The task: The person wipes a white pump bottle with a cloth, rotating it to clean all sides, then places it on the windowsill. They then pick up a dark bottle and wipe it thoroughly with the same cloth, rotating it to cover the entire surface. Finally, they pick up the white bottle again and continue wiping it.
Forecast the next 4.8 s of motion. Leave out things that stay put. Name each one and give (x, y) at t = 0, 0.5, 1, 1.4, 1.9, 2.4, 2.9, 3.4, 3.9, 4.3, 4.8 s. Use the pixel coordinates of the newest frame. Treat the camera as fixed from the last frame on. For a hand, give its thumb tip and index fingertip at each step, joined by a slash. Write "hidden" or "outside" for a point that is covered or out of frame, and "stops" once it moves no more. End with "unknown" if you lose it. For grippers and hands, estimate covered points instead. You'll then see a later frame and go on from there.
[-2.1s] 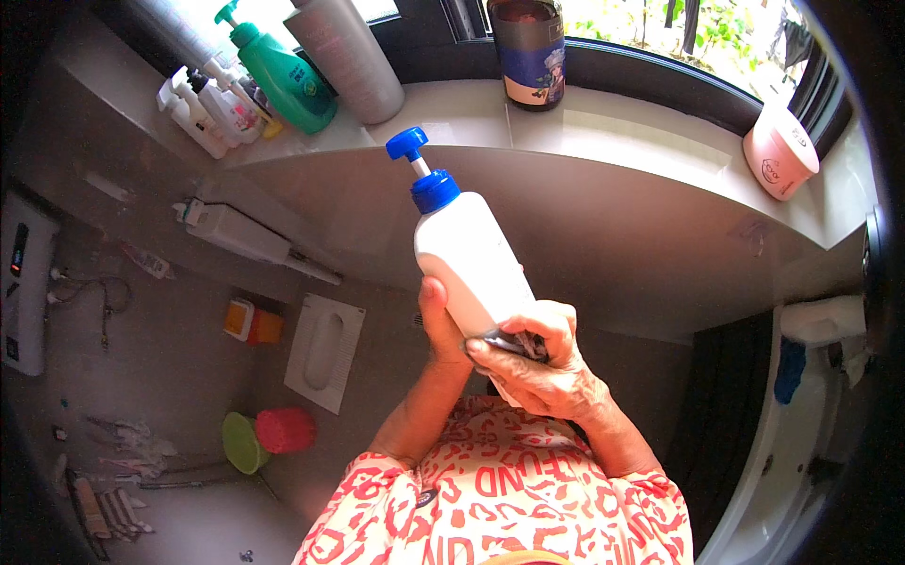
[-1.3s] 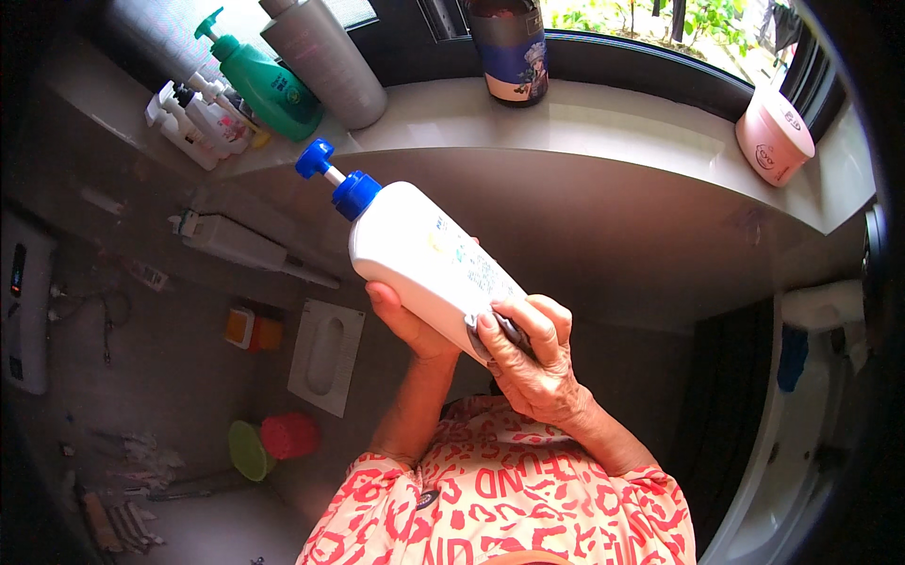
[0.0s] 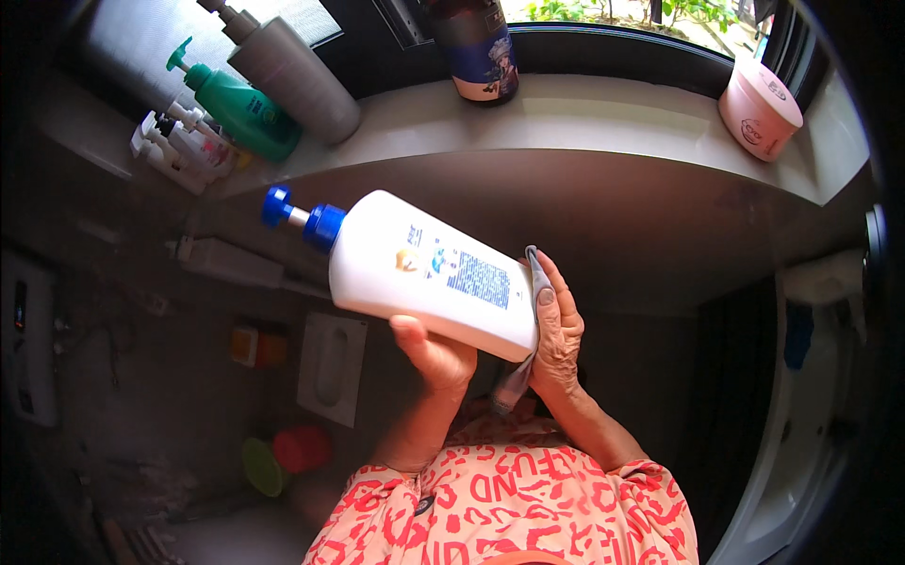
white pump bottle with blue pump: (424, 275) (431, 280) (392, 290) (425, 310) (439, 305) (466, 313) (494, 328) (463, 298) (459, 294) (465, 280) (479, 282)
grey cloth: (534, 318) (524, 350) (545, 300) (523, 291) (525, 295) (519, 257) (560, 293) (496, 254) (519, 259) (483, 309) (473, 296)
left hand: (387, 317)/(393, 249) (422, 296)/(417, 256) (376, 323)/(382, 248) (423, 354)/(436, 263) (429, 358)/(453, 281) (466, 365)/(478, 287) (480, 370)/(494, 292) (465, 340)/(482, 275) (451, 328)/(477, 267) (424, 334)/(470, 266) (448, 339)/(475, 273)
right hand: (547, 289)/(538, 257) (557, 274)/(522, 263) (540, 319)/(532, 287) (523, 315)/(506, 280) (523, 329)/(503, 291) (519, 306)/(498, 259) (559, 272)/(512, 252) (502, 307)/(484, 249) (511, 305)/(497, 252) (478, 340)/(451, 297) (449, 334)/(431, 286)

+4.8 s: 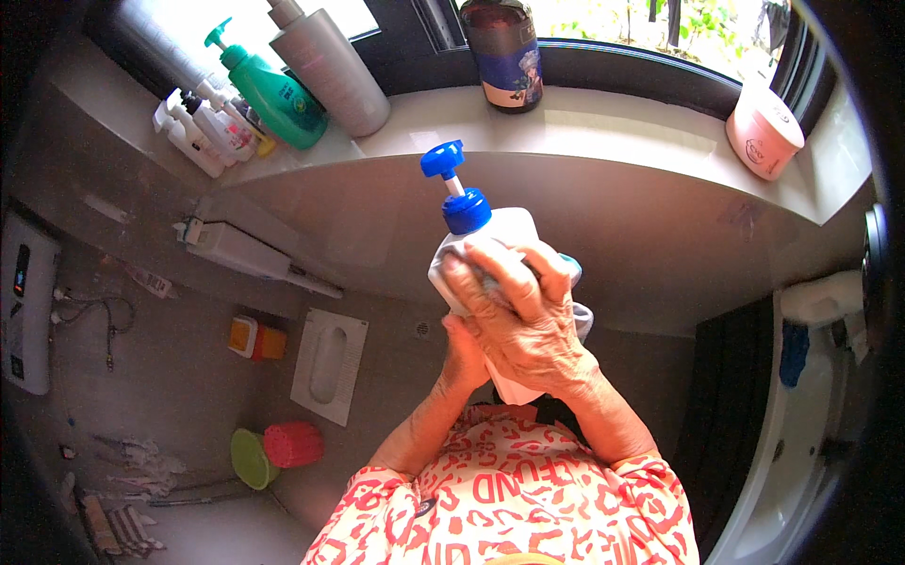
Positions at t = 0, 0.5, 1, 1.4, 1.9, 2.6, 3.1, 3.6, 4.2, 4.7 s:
white pump bottle with blue pump: (495, 277) (457, 280) (452, 280) (450, 272) (456, 286) (456, 286) (436, 274) (472, 280) (479, 273) (473, 266)
grey cloth: (492, 285) (511, 282) (539, 305) (492, 334) (554, 331) (563, 317) (536, 383) (565, 329) (497, 258) (515, 307)
left hand: (463, 326)/(489, 270) (461, 311)/(465, 259) (440, 304)/(454, 255) (425, 306)/(445, 259) (423, 302)/(434, 254) (415, 309)/(424, 255) (404, 303)/(424, 241) (454, 303)/(481, 257) (430, 292)/(482, 243) (418, 288)/(476, 250)
right hand: (465, 322)/(454, 271) (506, 319)/(514, 258) (528, 334)/(536, 285) (489, 367)/(475, 325) (542, 349)/(568, 294) (586, 281)/(565, 252) (553, 295)/(520, 303) (546, 278)/(526, 272) (499, 294)/(483, 257) (496, 340)/(476, 320)

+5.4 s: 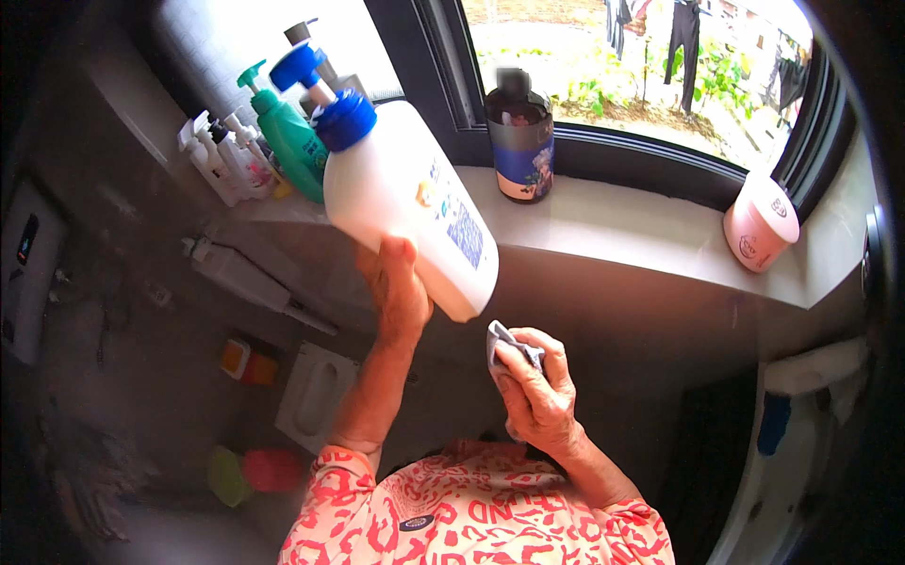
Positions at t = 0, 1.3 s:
white pump bottle with blue pump: (407, 202) (436, 117)
grey cloth: (511, 352) (470, 311)
left hand: (387, 243)/(388, 192) (451, 178)/(423, 155)
right hand: (503, 372)/(502, 343) (458, 242)/(463, 194)

